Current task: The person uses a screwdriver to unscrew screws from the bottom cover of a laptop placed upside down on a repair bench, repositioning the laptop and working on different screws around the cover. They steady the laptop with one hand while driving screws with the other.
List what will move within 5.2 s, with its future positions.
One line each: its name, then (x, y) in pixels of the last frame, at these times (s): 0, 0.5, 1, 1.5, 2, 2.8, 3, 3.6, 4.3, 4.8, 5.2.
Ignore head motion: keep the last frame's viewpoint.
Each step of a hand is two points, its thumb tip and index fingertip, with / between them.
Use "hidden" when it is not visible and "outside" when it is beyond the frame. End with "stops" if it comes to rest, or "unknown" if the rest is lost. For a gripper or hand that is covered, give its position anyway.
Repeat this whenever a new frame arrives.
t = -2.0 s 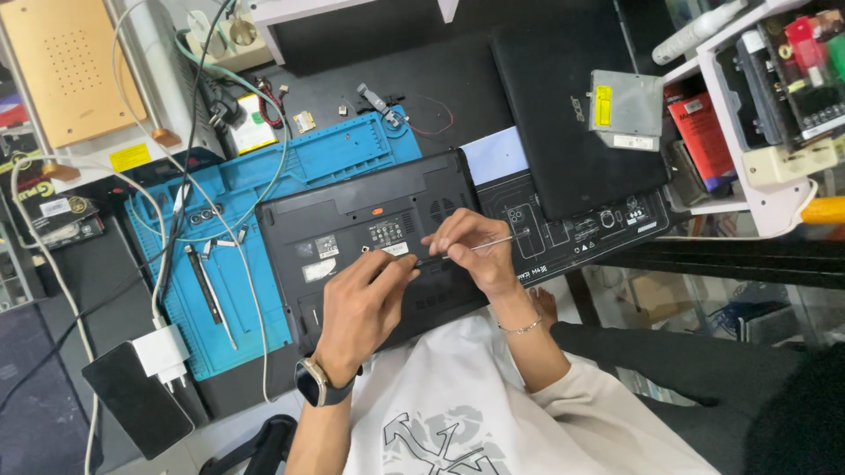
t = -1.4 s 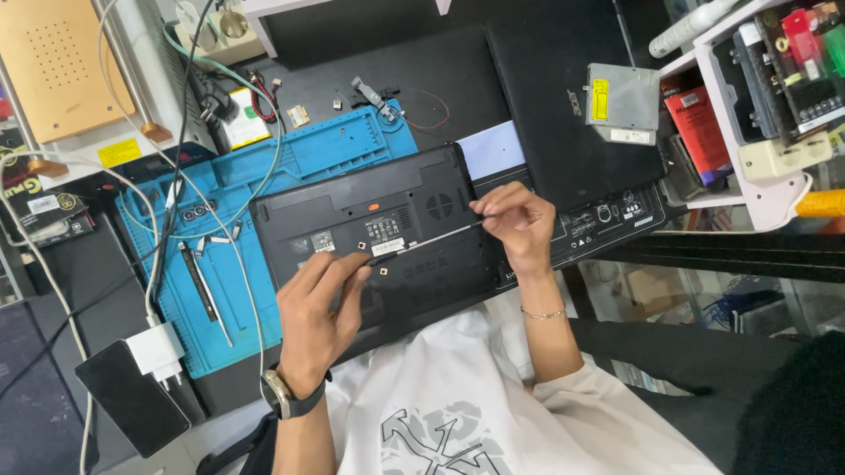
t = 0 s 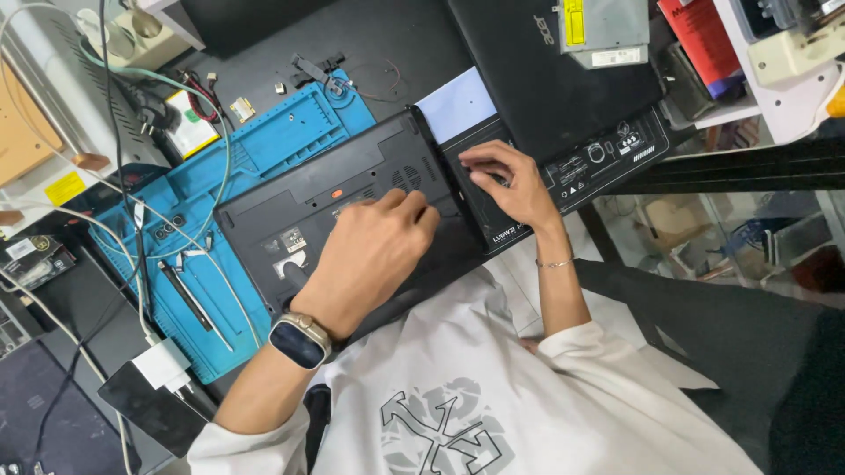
black-handled screwdriver: (416, 217) (431, 211) (445, 205) (434, 197) hidden hidden hidden hidden (427, 213) (343, 246) (308, 276)
left hand: (411, 238)/(412, 230) (446, 219)/(440, 215) (411, 219)/(414, 206) (406, 215)/(408, 201) (428, 223)/(429, 212) (474, 231)/(485, 205) (460, 220)/(460, 204) (469, 215)/(464, 200) (400, 229)/(401, 211) (314, 257)/(297, 266) (273, 290)/(270, 291)
right hand: (471, 179)/(462, 159) (469, 178)/(463, 166) (462, 214)/(459, 203) (456, 210)/(459, 199) (460, 186)/(453, 169) (464, 182)/(453, 172) (463, 179)/(454, 172) (468, 183)/(457, 173) (461, 216)/(453, 201) (379, 250)/(369, 228) (343, 262)/(333, 256)

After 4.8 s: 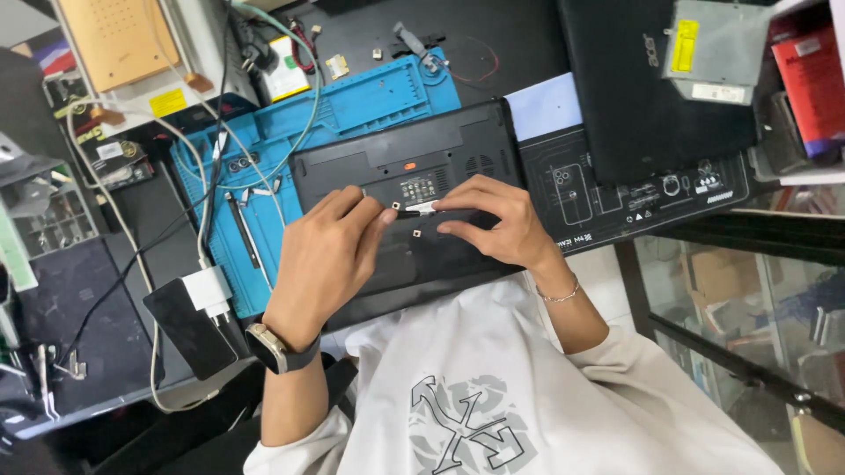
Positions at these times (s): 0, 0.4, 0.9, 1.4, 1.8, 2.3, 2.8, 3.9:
black-handled screwdriver: (415, 214) (374, 235) (347, 249) (337, 259) (337, 256) (317, 268) (268, 282) (283, 274)
left hand: (390, 217)/(372, 222) (344, 239)/(338, 240) (312, 270)/(310, 264) (285, 285)/(284, 283) (291, 280)/(287, 280) (273, 292)/(268, 287) (259, 297)/(247, 315) (275, 316)/(273, 304)
right hand: (442, 228)/(441, 203) (406, 230)/(400, 222) (418, 214)/(416, 207) (410, 219)/(411, 209) (407, 222)/(409, 212) (389, 229)/(387, 221) (352, 259)/(330, 231) (356, 261)/(338, 239)

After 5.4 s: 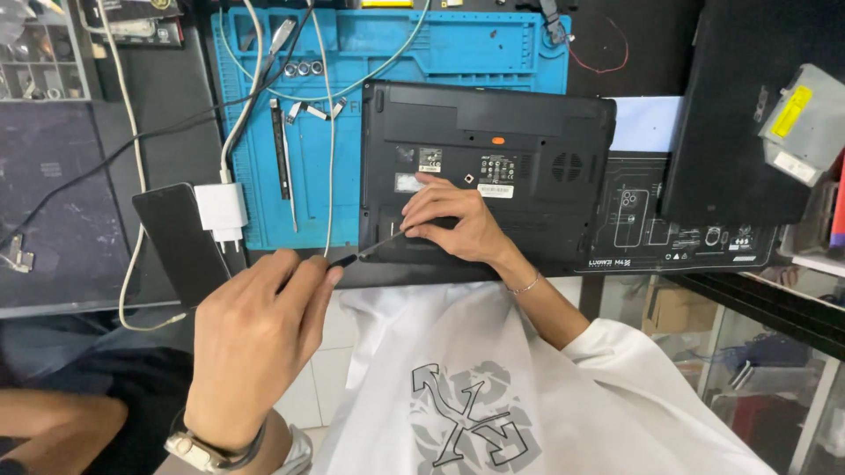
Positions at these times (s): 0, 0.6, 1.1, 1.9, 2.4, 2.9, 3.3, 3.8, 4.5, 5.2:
black-handled screwdriver: (359, 255) (346, 240) (351, 237) (359, 234) (370, 230) (324, 216) (398, 252) (422, 252) (439, 262) (412, 294)
left hand: (334, 279)/(317, 273) (317, 272)/(321, 256) (342, 266)/(349, 254) (373, 298)/(364, 237) (343, 255)/(343, 237) (305, 244)/(308, 232) (359, 274)/(355, 266) (397, 280)/(387, 272) (405, 288)/(402, 282) (374, 301)/(381, 298)
right hand: (409, 237)/(408, 231) (400, 246)/(388, 217) (397, 241)/(392, 211) (390, 245)/(388, 216) (400, 235)/(396, 208) (398, 224)/(391, 194) (410, 259)/(401, 236) (429, 252)/(425, 248) (449, 256)/(448, 260) (470, 251)/(470, 251)

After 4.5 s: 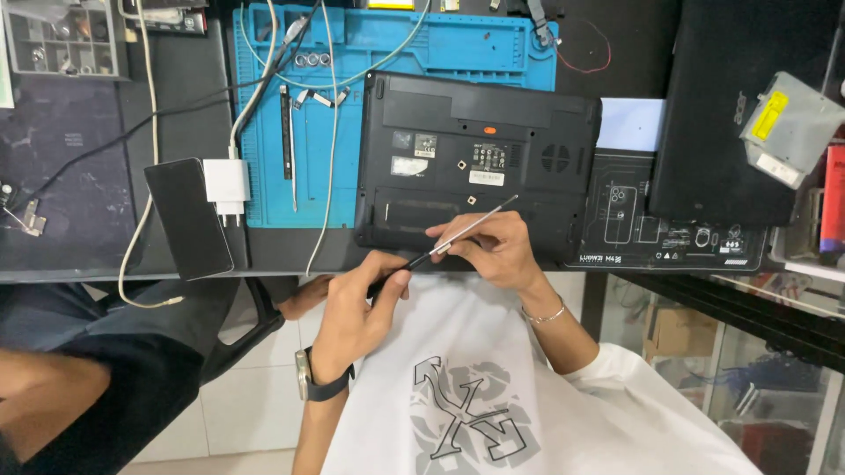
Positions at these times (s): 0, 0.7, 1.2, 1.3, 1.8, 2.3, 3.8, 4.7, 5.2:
black-handled screwdriver: (438, 249) (411, 276) (405, 275) (404, 274) (405, 271) (393, 267) (346, 248) stops
left hand: (404, 272)/(402, 267) (374, 280)/(380, 278) (364, 286)/(363, 279) (362, 285)/(361, 277) (370, 286)/(364, 274) (360, 283)/(357, 274) (324, 267)/(319, 266) (334, 269)/(324, 267) (352, 259)/(319, 260)
right hand: (447, 245)/(446, 247) (468, 238)/(468, 238) (492, 248)/(493, 241) (499, 246)/(498, 240) (493, 238)/(493, 236) (488, 225)/(482, 222) (398, 249)/(385, 215) stops

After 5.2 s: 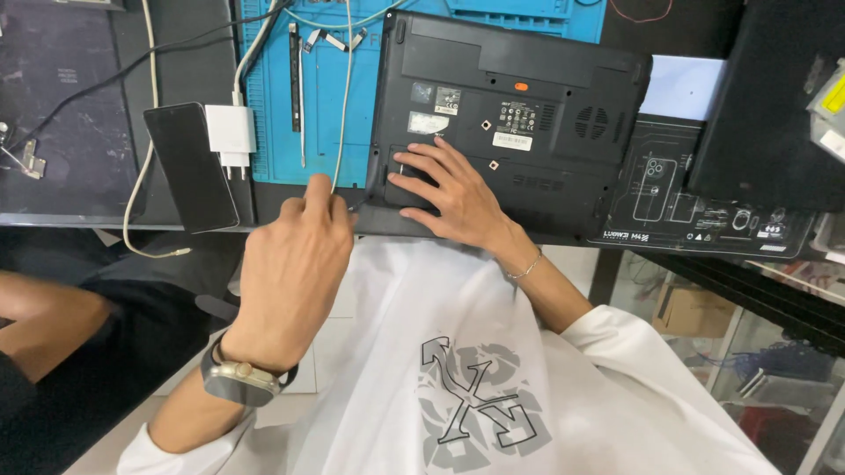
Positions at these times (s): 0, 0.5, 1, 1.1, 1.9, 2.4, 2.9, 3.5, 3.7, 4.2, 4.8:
black-handled screwdriver: (351, 208) (352, 201) (358, 199) (364, 204) (352, 196) (406, 229) (417, 237) (428, 201) (430, 198) (420, 175) (389, 119)
left hand: (353, 226)/(317, 227) (349, 237)/(351, 209) (336, 231)/(338, 217) (333, 230)/(338, 211) (347, 251)/(333, 220) (384, 238)/(378, 224) (394, 247)/(377, 249) (393, 214)/(383, 208) (398, 209)/(388, 203) (397, 188)/(388, 182) (373, 147)/(384, 147)
right hand: (407, 218)/(392, 179) (409, 215)/(397, 179) (414, 216)/(399, 181) (415, 216)/(401, 181) (425, 209)/(416, 172) (437, 228)/(437, 220) (444, 228)/(446, 224) (517, 173)/(523, 170) (518, 173)/(524, 168) (514, 169)/(535, 114) (628, 107)/(657, 94)

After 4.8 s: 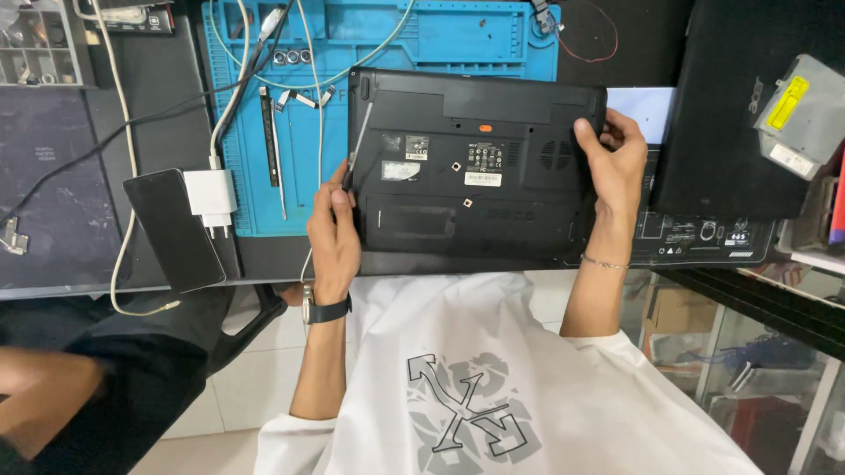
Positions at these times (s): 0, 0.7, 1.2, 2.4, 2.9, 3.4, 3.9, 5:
black-handled screwdriver: (353, 161) (288, 189) (277, 174) (281, 179) (363, 219) (387, 201) (416, 177) hidden
black laptop with white labels and orange sticker: (475, 169) (487, 157) (492, 175) (514, 129) (494, 140) (490, 152) stops
left hand: (340, 189)/(351, 186) (285, 207)/(308, 222) (275, 203)/(305, 214) (264, 205)/(284, 208) (342, 245)/(336, 232) (369, 230)/(360, 209) (387, 229)/(398, 181) (437, 159)/(432, 157)
right hand: (577, 127)/(603, 112) (630, 109)/(639, 85) (643, 158)/(651, 128) (679, 103)/(695, 81) (638, 104)/(650, 81) (630, 111)/(634, 107) (631, 114)/(635, 112) (625, 116)/(626, 116)

